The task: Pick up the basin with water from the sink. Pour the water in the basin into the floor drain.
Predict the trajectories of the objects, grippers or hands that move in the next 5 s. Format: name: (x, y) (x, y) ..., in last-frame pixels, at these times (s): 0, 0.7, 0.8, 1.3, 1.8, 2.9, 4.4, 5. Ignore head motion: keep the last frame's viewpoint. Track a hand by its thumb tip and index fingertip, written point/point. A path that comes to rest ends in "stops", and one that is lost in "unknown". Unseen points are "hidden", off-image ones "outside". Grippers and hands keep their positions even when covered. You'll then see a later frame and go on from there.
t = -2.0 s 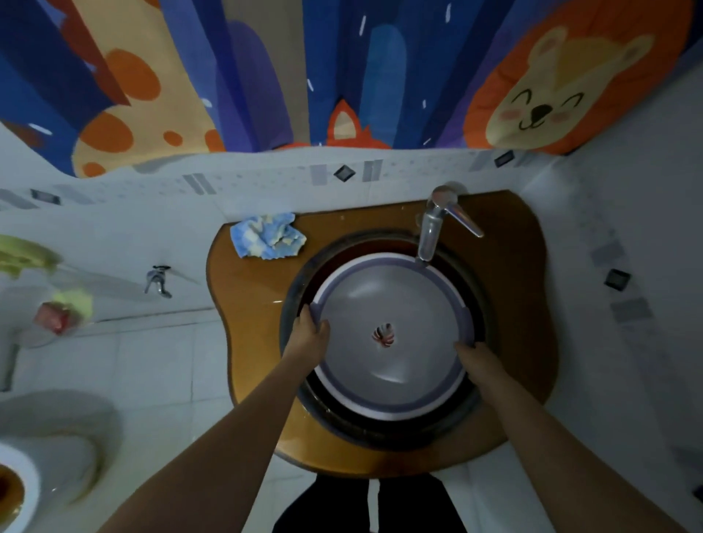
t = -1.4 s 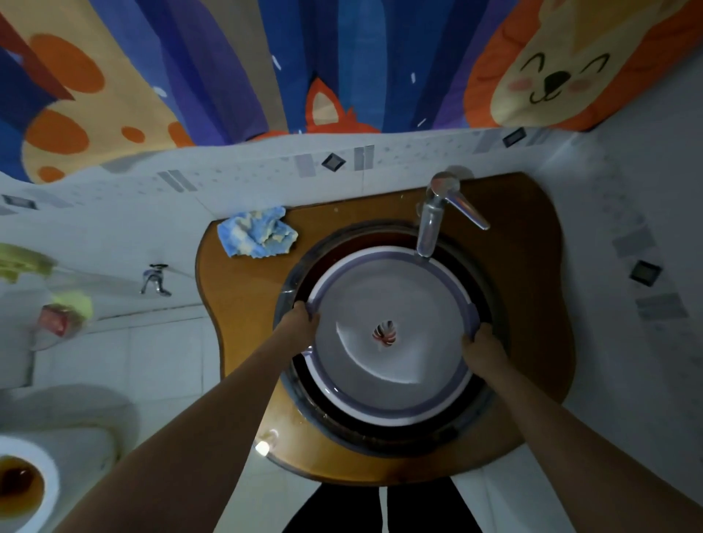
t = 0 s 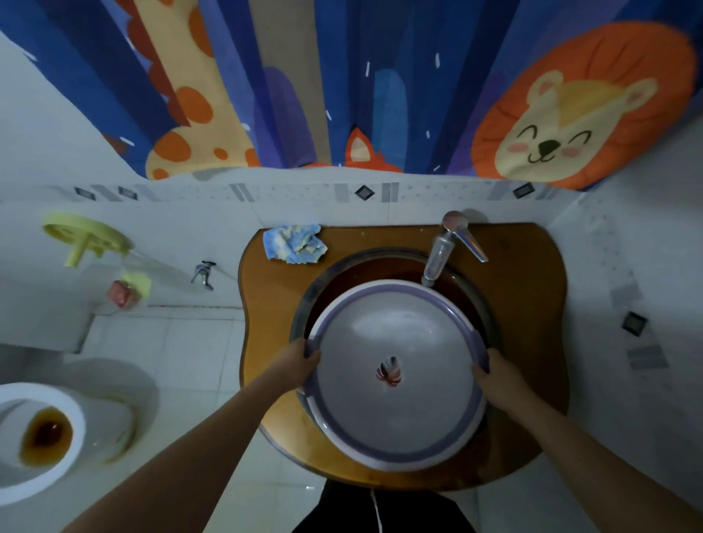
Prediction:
white plastic basin with purple rim: (394, 374) (387, 384) (381, 383) (304, 386) (151, 442) (174, 413) (247, 378) (244, 382)
left hand: (319, 352)/(312, 359) (297, 366)/(295, 374) (288, 367)/(287, 374) (198, 391)/(200, 397) (43, 442)/(47, 448) (115, 442)/(115, 444) (213, 397)/(212, 400) (210, 402)/(208, 404)
right hand: (470, 362)/(475, 359) (464, 356)/(465, 355) (459, 353)/(458, 350) (384, 337)/(386, 336) (242, 393)/(244, 397) (219, 375)/(230, 369) (271, 354)/(275, 348) (269, 357)/(273, 352)

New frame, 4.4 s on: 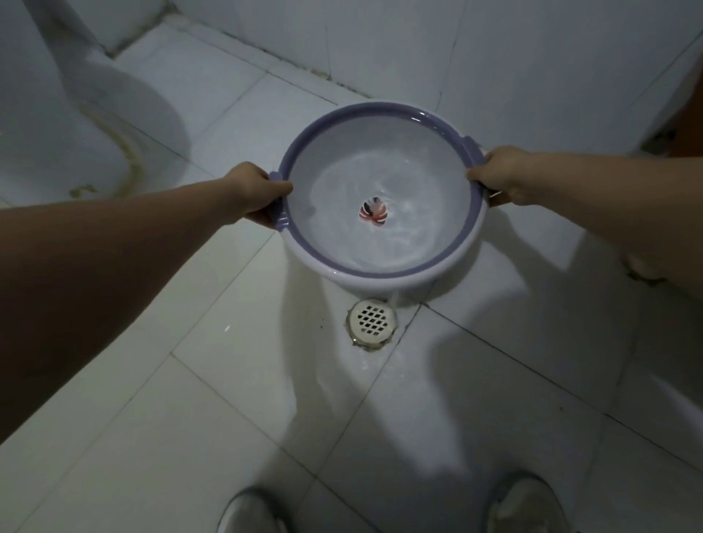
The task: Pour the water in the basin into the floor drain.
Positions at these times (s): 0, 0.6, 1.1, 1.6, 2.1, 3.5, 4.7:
white plastic basin with purple rim: (382, 196) (376, 197) (376, 197) (379, 192) (378, 189) (384, 182) (384, 184)
left hand: (289, 191)/(279, 202) (278, 193)/(269, 202) (276, 191)/(264, 201) (274, 187)/(261, 197) (269, 182)/(257, 192) (276, 173)/(263, 184) (277, 174)/(265, 186)
right hand: (465, 176)/(470, 178) (464, 175)/(468, 177) (464, 173)/(471, 175) (469, 167)/(476, 169) (473, 163)/(481, 166) (483, 155)/(493, 158) (483, 156)/(489, 160)

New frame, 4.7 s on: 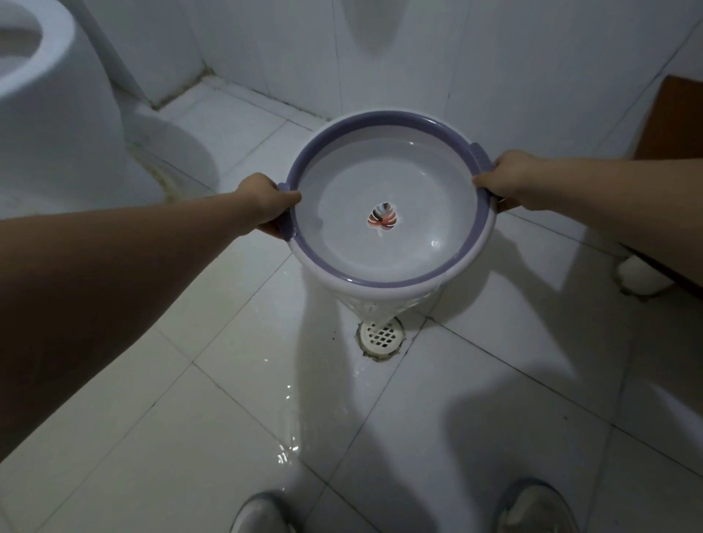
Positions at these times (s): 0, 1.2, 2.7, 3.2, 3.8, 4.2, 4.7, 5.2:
left hand: (300, 196)/(288, 207) (303, 201)/(294, 211) (305, 207)/(295, 216) (304, 209)/(296, 218) (305, 209)/(296, 219) stops
right hand: (474, 181)/(480, 185) (482, 187)/(487, 188) (476, 192)/(480, 196) stops

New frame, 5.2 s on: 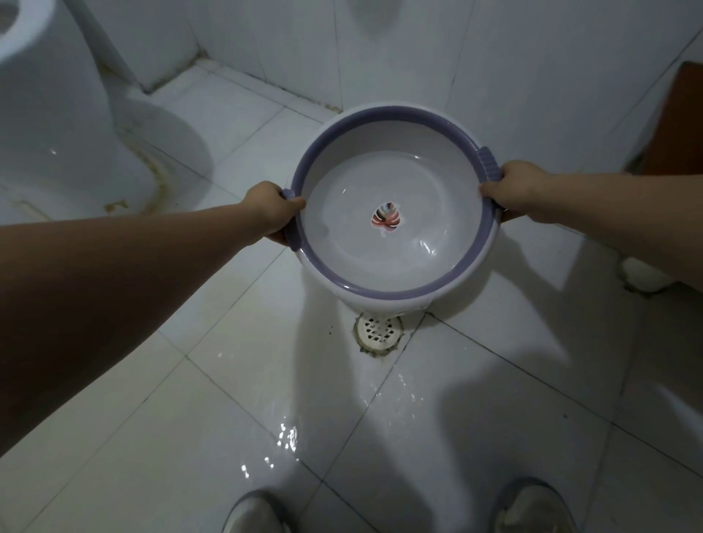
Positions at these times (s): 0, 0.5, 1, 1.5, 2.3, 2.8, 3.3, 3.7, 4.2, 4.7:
right hand: (482, 188)/(483, 191) (479, 188)/(481, 191) (479, 188)/(479, 191) (477, 189)/(476, 192) (475, 192)/(475, 190) (473, 197)/(475, 200) (473, 198)/(474, 201) stops

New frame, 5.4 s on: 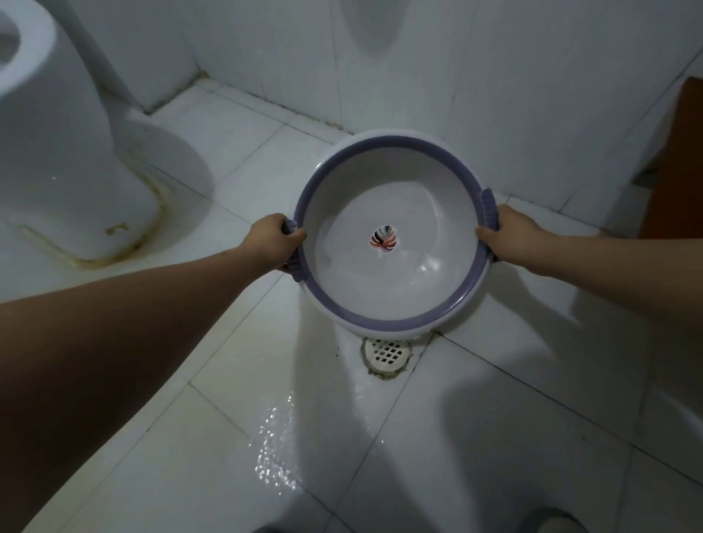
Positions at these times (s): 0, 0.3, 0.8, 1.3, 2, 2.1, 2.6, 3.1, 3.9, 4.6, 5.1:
white plastic basin with purple rim: (393, 235) (392, 234) (391, 237) (390, 235) (389, 233) (389, 233) (388, 225) (390, 222) (391, 227) (392, 246) (395, 260)
left hand: (301, 229)/(296, 236) (301, 228)/(296, 235) (301, 230)/(296, 237) (304, 227)/(298, 237) (302, 226)/(295, 236) (301, 226)/(293, 237) (296, 222)/(287, 234) (294, 226)/(284, 238) (295, 237)/(285, 249) (301, 261)/(289, 267) (301, 278)/(286, 278)
right hand: (477, 227)/(483, 228) (477, 228)/(484, 227) (476, 232)/(483, 232) (476, 233)/(483, 235) (478, 235)/(483, 237) (478, 234)/(484, 235) (478, 228)/(484, 224) (487, 229)/(493, 229) (487, 238)/(494, 236) (487, 267)/(493, 262) (487, 283)/(491, 275)

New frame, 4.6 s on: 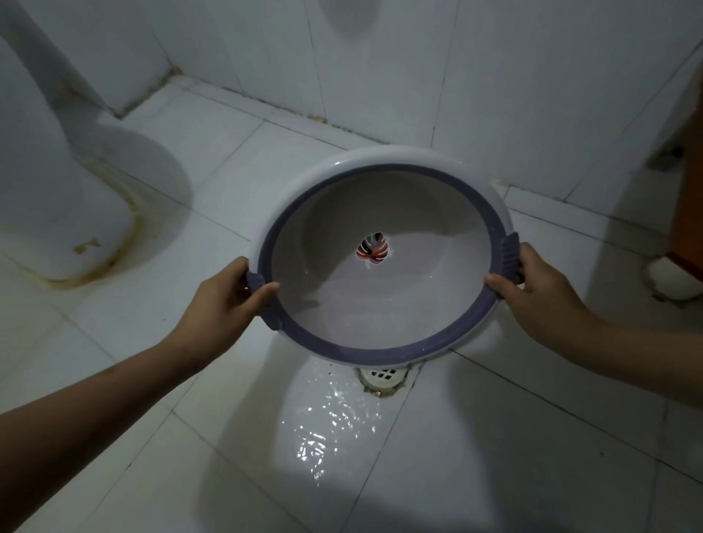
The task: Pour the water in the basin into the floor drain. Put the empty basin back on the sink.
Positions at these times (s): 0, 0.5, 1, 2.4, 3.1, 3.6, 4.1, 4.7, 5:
white plastic basin with purple rim: (380, 256) (385, 271) (379, 281) (385, 296) (379, 259) (368, 271) (339, 193) hidden hidden
left hand: (277, 280)/(265, 286) (279, 298)/(264, 297) (275, 315)/(262, 308) (276, 349)/(259, 343) (280, 240)/(266, 264) (277, 214)/(269, 236) (218, 116)/(208, 157) unknown
right hand: (489, 272)/(496, 266) (489, 291)/(494, 281) (482, 303)/(490, 297) (491, 335)/(488, 311) (485, 260)/(489, 269) (459, 219)/(459, 238) (478, 128)/(478, 170) unknown

